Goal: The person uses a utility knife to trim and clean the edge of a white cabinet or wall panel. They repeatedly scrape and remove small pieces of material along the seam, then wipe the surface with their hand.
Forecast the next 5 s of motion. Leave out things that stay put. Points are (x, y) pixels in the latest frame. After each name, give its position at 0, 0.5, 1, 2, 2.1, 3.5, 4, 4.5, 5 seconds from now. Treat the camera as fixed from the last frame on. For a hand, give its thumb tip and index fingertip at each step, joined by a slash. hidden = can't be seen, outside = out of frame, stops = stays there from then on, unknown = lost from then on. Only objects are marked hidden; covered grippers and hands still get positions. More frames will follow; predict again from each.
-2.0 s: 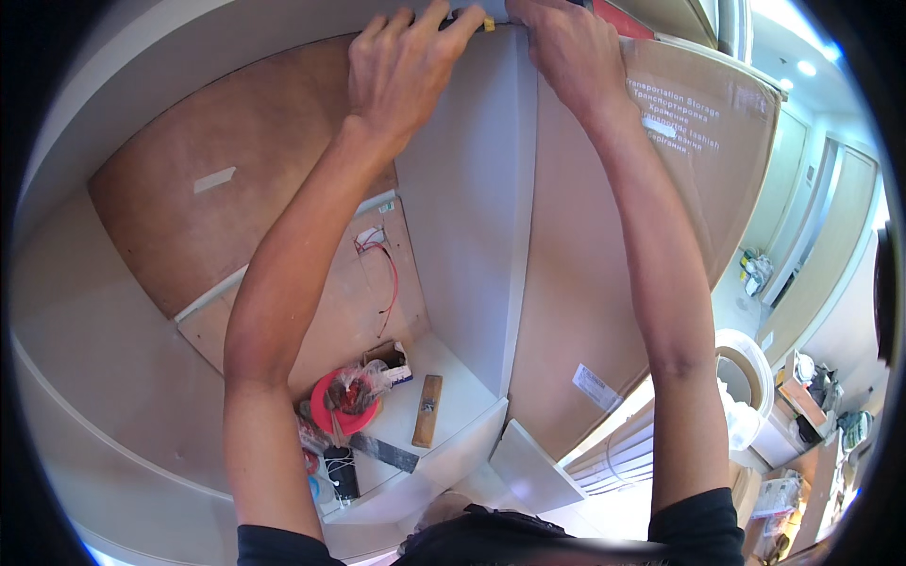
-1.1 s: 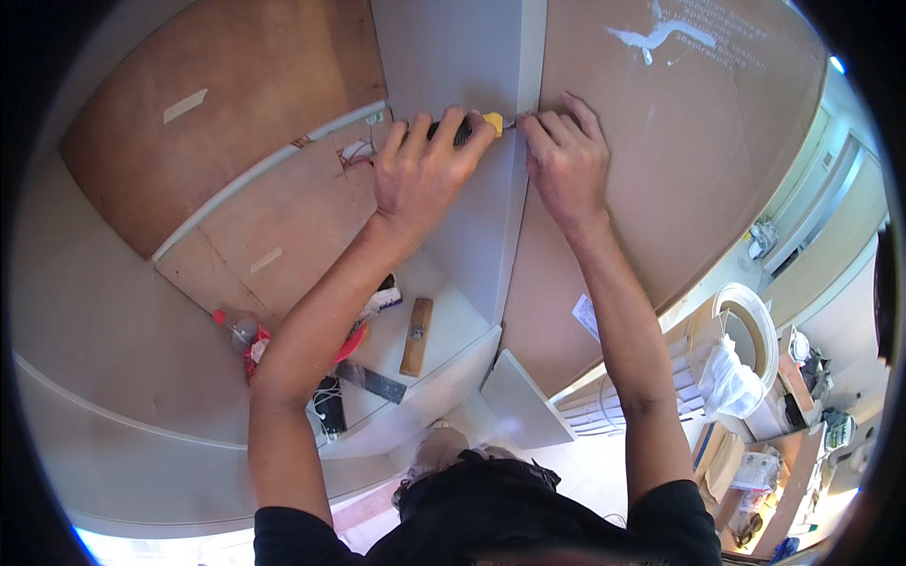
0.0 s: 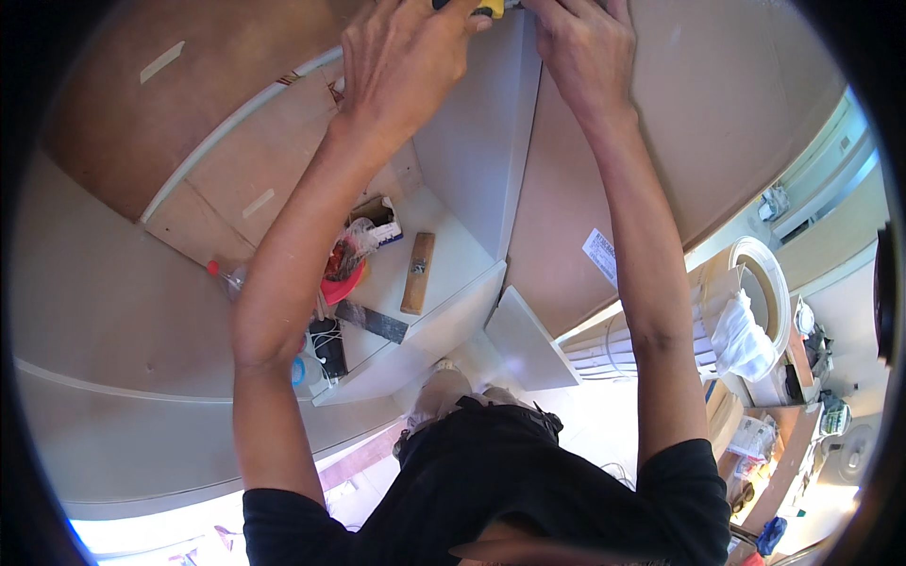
yellow and black utility knife: (470, 7) (474, 171) (474, 287) (544, 380) (545, 380) (559, 420) (567, 442) (573, 451) (566, 428)
left hand: (480, 16)/outside (483, 187)/(485, 158) (477, 297)/(471, 282) (516, 123)/(488, 126) (514, 138)/(489, 143) (509, 115)/(489, 121) (493, 242)/(484, 242) (410, 107)/(391, 95) (587, 222)/(610, 187)
right hand: (547, 6)/outside (523, 177)/(515, 169) (501, 305)/(503, 292) (539, 378)/(540, 379) (541, 380)/(543, 381) (559, 402)/(556, 408) (567, 426)/(563, 432) (571, 435)/(572, 439) (564, 416)/(564, 420)

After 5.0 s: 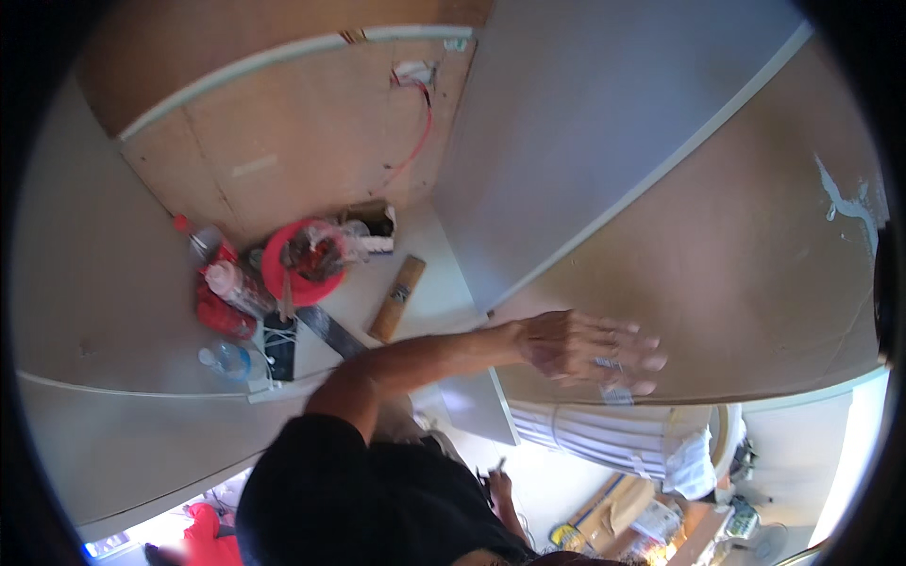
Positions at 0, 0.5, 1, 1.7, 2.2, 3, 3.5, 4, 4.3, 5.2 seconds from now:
yellow and black utility knife: (491, 481) (491, 476) (486, 459) (477, 459) (477, 432) (460, 332) (462, 305) (438, 293) (429, 283) (429, 283)
left hand: (618, 347)/(657, 329) (560, 85)/(540, 46) (637, 326)/(674, 295) (552, 349)/(573, 325) (594, 258)/(592, 203) (487, 145)/(467, 125) (506, 112)/(477, 85) (551, 233)/(544, 183) (546, 212)/(534, 188) (554, 215)/(534, 213)
right hand: (492, 470)/(490, 472) (493, 463)/(492, 464) (486, 446)/(485, 451) (475, 448)/(481, 450) (475, 426)/(483, 425) (453, 335)/(466, 325) (452, 313)/(465, 295) (435, 299)/(455, 284) (526, 295)/(550, 291) (554, 227)/(618, 240)

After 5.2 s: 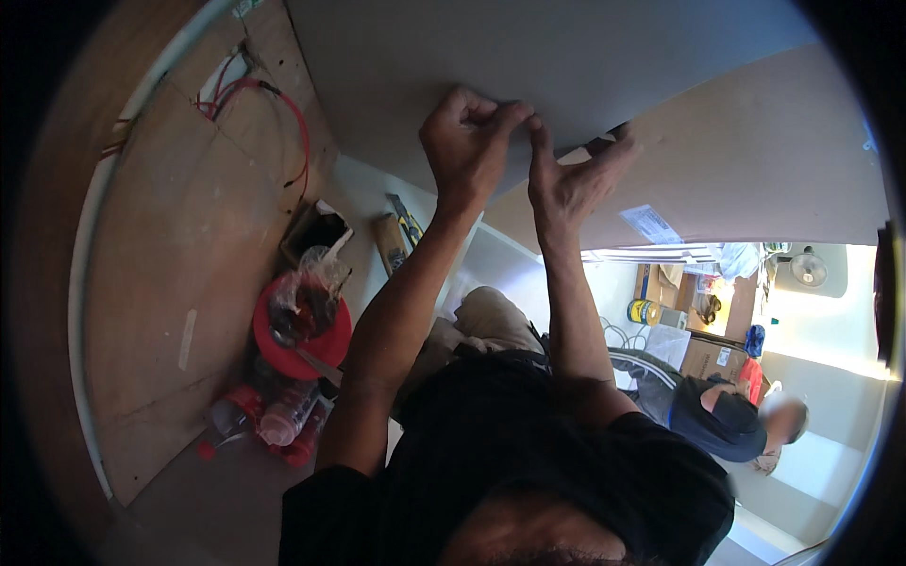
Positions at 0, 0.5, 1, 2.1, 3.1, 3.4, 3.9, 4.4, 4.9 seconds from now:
yellow and black utility knife: (408, 224) (408, 224) (408, 224) (408, 224) (408, 226) (413, 229) (520, 250) (533, 193) (553, 183)
left hand: (523, 108)/(498, 117) (532, 96)/(508, 102) (546, 103)/(538, 117) (539, 97)/(551, 105) (528, 104)/(533, 119) (527, 100)/(529, 110) (525, 105)/(526, 120) (527, 104)/(532, 123) (534, 104)/(530, 121)
right hand: (533, 122)/(618, 110) (553, 133)/(621, 112) (482, 268)/(482, 253) (447, 307)/(445, 284) (403, 227)/(412, 204) (411, 235)/(418, 217) (519, 236)/(520, 225) (545, 158)/(546, 162) (557, 151)/(562, 159)

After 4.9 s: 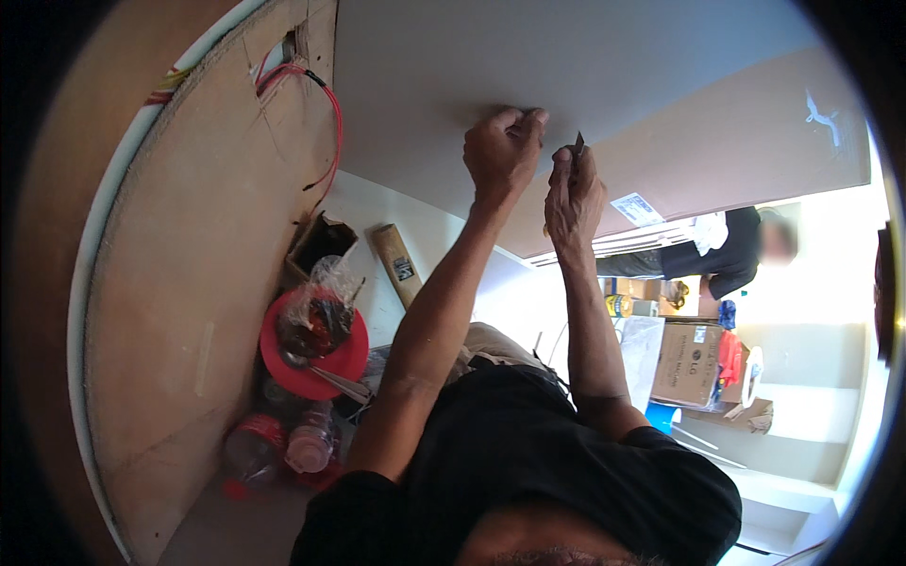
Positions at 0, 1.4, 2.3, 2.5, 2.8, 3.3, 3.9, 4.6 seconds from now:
yellow and black utility knife: (568, 177) (599, 151) (600, 150) (598, 154) (562, 166) (545, 146) (559, 195) (582, 224)
left hand: (542, 113)/(535, 128) (537, 116)/(523, 135) (535, 120)/(534, 139) (538, 120)/(533, 136) (539, 121)/(533, 136) (535, 121)/(534, 132) (525, 197)/(523, 200) (545, 240)/(549, 219)
right hand: (562, 152)/(563, 159) (559, 120)/(610, 125) (552, 126)/(605, 131) (552, 126)/(604, 130) (555, 154)/(557, 154) (536, 139)/(541, 147) (608, 156)/(560, 155) (614, 198)/(571, 171)

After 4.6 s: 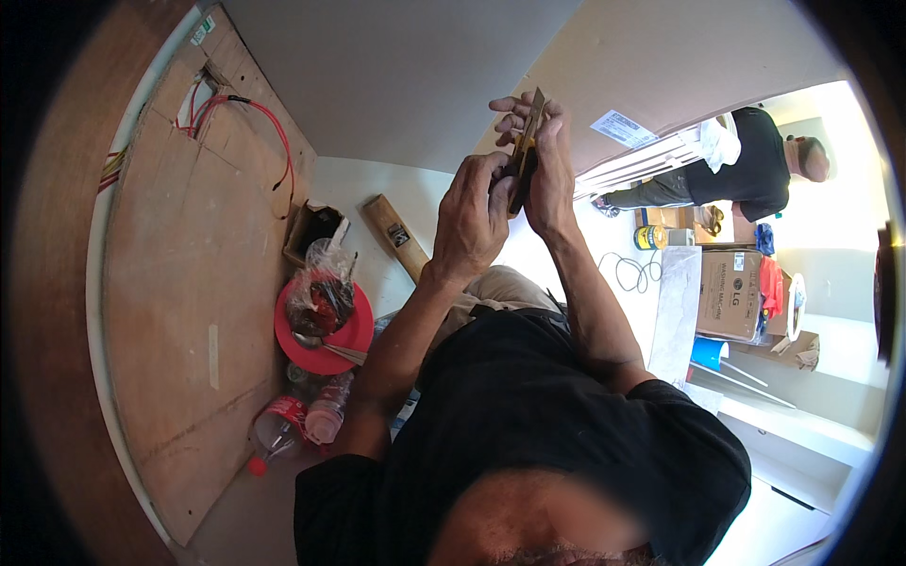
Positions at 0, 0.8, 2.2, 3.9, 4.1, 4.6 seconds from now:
yellow and black utility knife: (524, 156) (518, 151) (518, 133) (513, 137) stops
left hand: (508, 180)/(505, 158) (500, 153)/(499, 170) (514, 159)/(507, 157) (501, 182)/(495, 158) (501, 181)/(499, 157) (494, 181)/(497, 151)
right hand: (565, 118)/(519, 101) (545, 157)/(497, 147) (544, 139)/(497, 136) (541, 132)/(496, 127) stops

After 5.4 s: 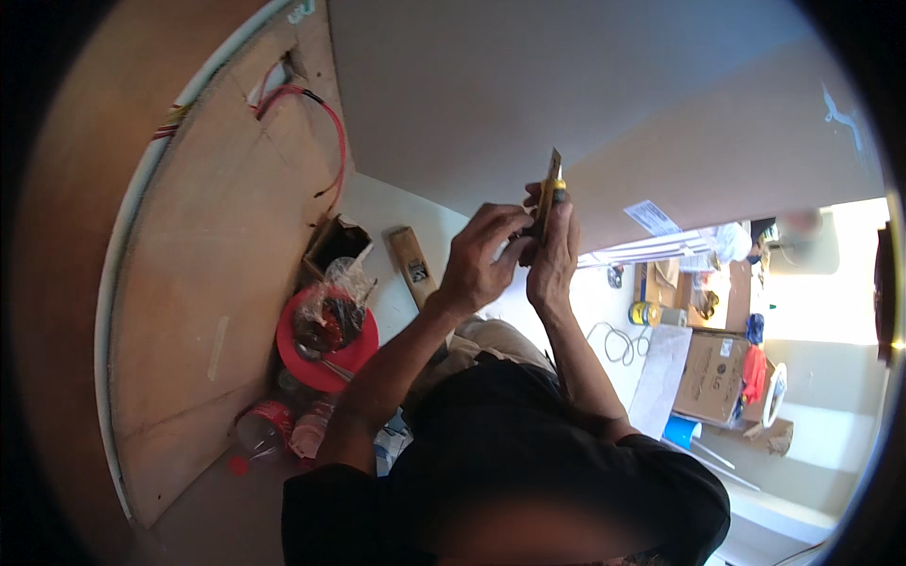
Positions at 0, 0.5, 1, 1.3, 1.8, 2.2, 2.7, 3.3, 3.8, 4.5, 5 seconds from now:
yellow and black utility knife: (546, 207) (588, 210) (585, 219) (577, 210) (599, 167) (597, 156) (595, 156) (543, 163) (544, 151) stops
left hand: (521, 239)/(528, 219) (546, 123)/(542, 136) (542, 110)/(546, 124) (543, 119)/(544, 131) (537, 119)/(537, 138) (526, 113)/(525, 139) (538, 122)/(535, 141) (537, 125)/(533, 141) (534, 123)/(533, 137) (524, 189)/(529, 201) (519, 179)/(526, 192)
right hand: (573, 204)/(532, 191) (615, 207)/(579, 186) (610, 209)/(578, 192) (595, 192)/(574, 179) (557, 134)/(600, 149) (546, 126)/(598, 143) (553, 126)/(597, 142) (536, 157)/(544, 158) (537, 137)/(548, 146) (527, 151)/(549, 141) (536, 139)/(538, 147)

